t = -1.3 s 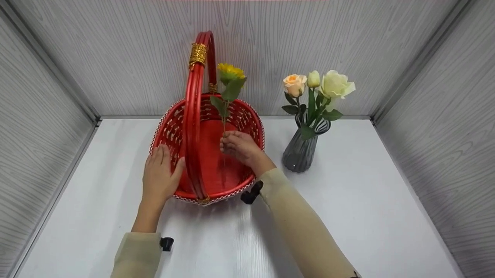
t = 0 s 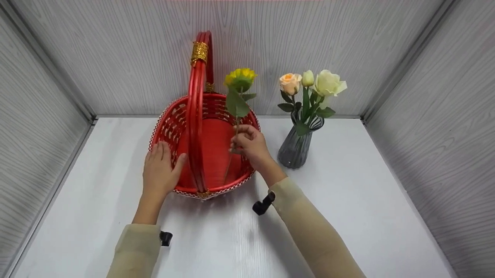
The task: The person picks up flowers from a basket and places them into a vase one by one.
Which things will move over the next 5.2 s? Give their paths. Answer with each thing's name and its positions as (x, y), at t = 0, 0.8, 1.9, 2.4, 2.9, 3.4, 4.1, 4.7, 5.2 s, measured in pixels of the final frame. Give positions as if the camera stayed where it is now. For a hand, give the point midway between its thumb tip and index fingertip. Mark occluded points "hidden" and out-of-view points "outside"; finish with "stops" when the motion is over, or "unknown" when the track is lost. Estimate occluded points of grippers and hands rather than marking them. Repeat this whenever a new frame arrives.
yellow sunflower: (238, 112) (251, 108) (275, 122) (301, 120) (342, 109) (387, 96) (398, 96) (373, 97) (355, 101)
right hand: (231, 131) (240, 129) (267, 146) (289, 146) (314, 130) (351, 107) (363, 103) (339, 107) (321, 110)

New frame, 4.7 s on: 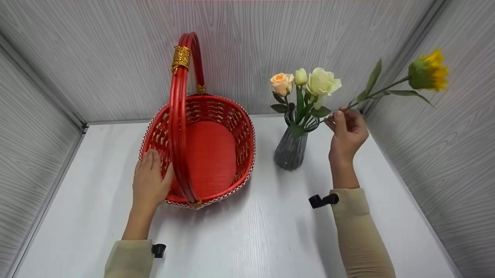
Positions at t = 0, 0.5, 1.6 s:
yellow sunflower: (370, 96) (351, 101) (303, 89)
right hand: (334, 107) (315, 111) (298, 110)

